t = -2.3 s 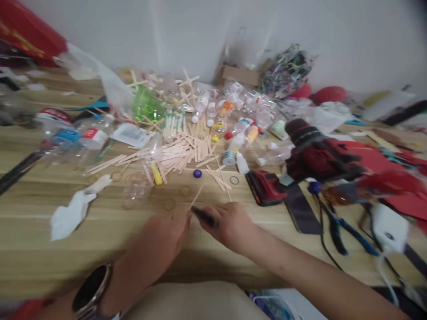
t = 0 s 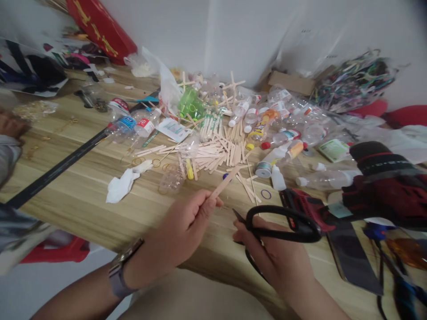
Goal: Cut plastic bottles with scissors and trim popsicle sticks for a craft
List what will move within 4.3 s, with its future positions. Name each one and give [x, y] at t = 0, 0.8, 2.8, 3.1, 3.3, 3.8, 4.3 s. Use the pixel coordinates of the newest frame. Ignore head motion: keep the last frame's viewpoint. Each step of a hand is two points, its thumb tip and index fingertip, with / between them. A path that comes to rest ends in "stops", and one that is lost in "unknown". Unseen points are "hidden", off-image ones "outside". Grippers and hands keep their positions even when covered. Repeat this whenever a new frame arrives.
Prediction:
black metal scissors: [260, 233] [243, 218] [226, 223] [240, 221] [242, 223] [238, 217] [237, 213]
wooden popsicle stick: [222, 187] [224, 203] hidden [221, 201] [220, 199] [210, 182] [214, 194]
left hand: [214, 196]/[217, 209] [216, 215]/[215, 223] unknown
right hand: [241, 221]/[238, 235] [236, 219]/[238, 230] [227, 212]/[228, 227] [225, 209]/[225, 227] [224, 207]/[223, 226] [225, 209]/[227, 228] [223, 208]/[229, 227]

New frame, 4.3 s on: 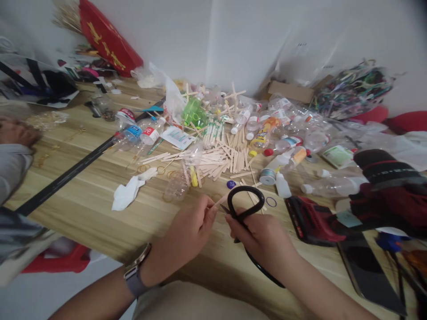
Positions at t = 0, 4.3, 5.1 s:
black metal scissors: [244, 222] hidden [261, 226]
wooden popsicle stick: [219, 203] [193, 172] [238, 203]
left hand: [214, 206]/[213, 216] [207, 186]/[213, 188] [217, 205]/[221, 225]

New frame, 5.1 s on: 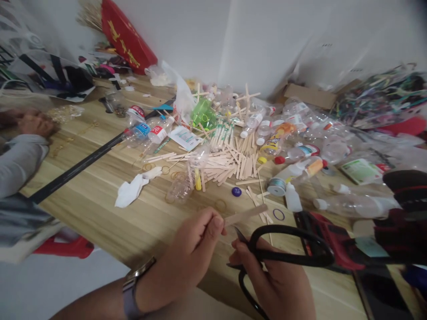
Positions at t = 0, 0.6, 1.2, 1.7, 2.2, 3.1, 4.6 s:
black metal scissors: [267, 252] [257, 249] [257, 245] [238, 246] [246, 253] [265, 254] [275, 231]
wooden popsicle stick: [242, 216] [233, 217] [221, 191] [230, 213] [239, 212] [196, 187] [238, 224]
long thin bamboo skewer: [264, 203] [264, 203] [264, 203] [264, 203] [272, 233] [291, 232] [291, 232]
left hand: [219, 217]/[222, 237] [224, 228]/[225, 236] [214, 206]/[218, 201] [222, 215]/[219, 225] [231, 215]/[228, 225] [204, 189]/[209, 204] [238, 226]/[237, 248]
right hand: [236, 243]/[233, 260] [237, 236]/[236, 248] [234, 236]/[231, 255] [233, 234]/[238, 244] [265, 199]/[265, 205] [269, 263]/[268, 271] [263, 229]/[266, 216]

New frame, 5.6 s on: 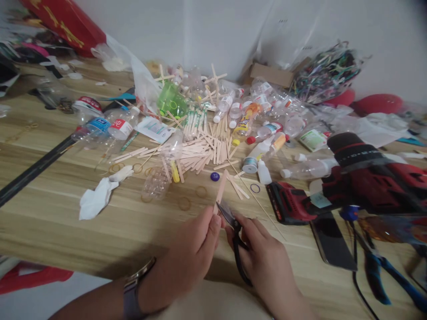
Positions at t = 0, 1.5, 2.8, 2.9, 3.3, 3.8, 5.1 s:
black metal scissors: [235, 231] [244, 219] [234, 226] stops
wooden popsicle stick: [219, 196] [207, 196] [217, 225] [216, 225] [220, 228] [216, 215] [212, 202]
long thin bamboo skewer: [262, 206] [262, 206] [262, 206] [262, 206] [262, 206] [251, 191] [269, 276]
left hand: [220, 215]/[217, 239] [207, 210]/[207, 230] [216, 228]/[220, 230] [213, 229]/[218, 231] [212, 236]/[223, 229] [204, 228]/[209, 232] [205, 212]/[212, 225]
right hand: [235, 230]/[229, 218] [243, 221]/[240, 209] [232, 225]/[226, 229] [231, 226]/[224, 231] [231, 229]/[225, 232] [257, 203]/[256, 201] [257, 253]/[244, 249]

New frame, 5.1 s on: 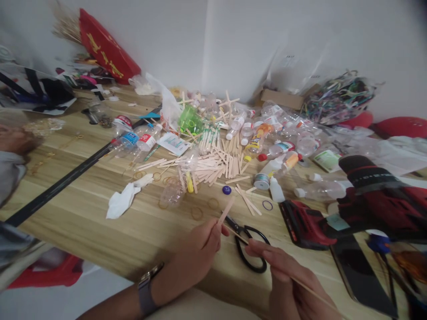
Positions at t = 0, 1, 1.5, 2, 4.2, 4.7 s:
wooden popsicle stick: [225, 213] [235, 222] [243, 207] hidden [200, 208] [201, 202]
long thin bamboo skewer: [280, 269] [257, 261] [271, 247] [211, 256] [152, 217] [157, 223]
left hand: [219, 221]/[224, 237] [229, 234]/[229, 247] [223, 219]/[226, 213] [226, 177]/[229, 178] [187, 214]/[196, 217] [193, 205]/[200, 205]
right hand: [270, 265]/[258, 258] [243, 252]/[243, 255] [252, 225]/[245, 212] [221, 196]/[212, 193] [243, 210]/[244, 214] [251, 199]/[251, 204]

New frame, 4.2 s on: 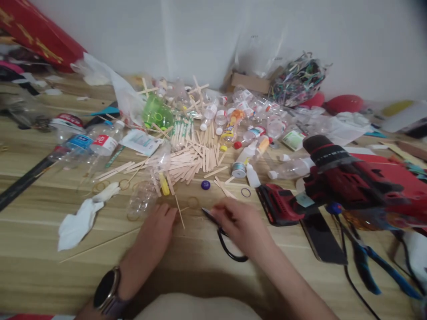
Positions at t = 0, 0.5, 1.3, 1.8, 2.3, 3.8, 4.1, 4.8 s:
black metal scissors: [225, 237] [225, 237] [225, 230] [236, 235] [221, 227] [278, 231] [273, 212] [213, 214]
long thin bamboo skewer: [117, 237] [125, 242] stops
wooden popsicle stick: [225, 189] [221, 184] [198, 229] [204, 228] [208, 225] [211, 221] [210, 219] [208, 226]
left hand: [165, 220]/[177, 219] [170, 209]/[179, 206] [184, 244]/[185, 247] [197, 243]/[200, 235] [224, 249]/[227, 235] [204, 250]/[209, 250] [204, 248]/[207, 249] [200, 245]/[206, 239]
right hand: [222, 204]/[223, 207] [230, 189]/[230, 193] [232, 227]/[228, 217] [239, 238]/[238, 223] [228, 242]/[226, 219] [254, 230]/[258, 247] [246, 220]/[242, 225] [231, 218]/[223, 219]

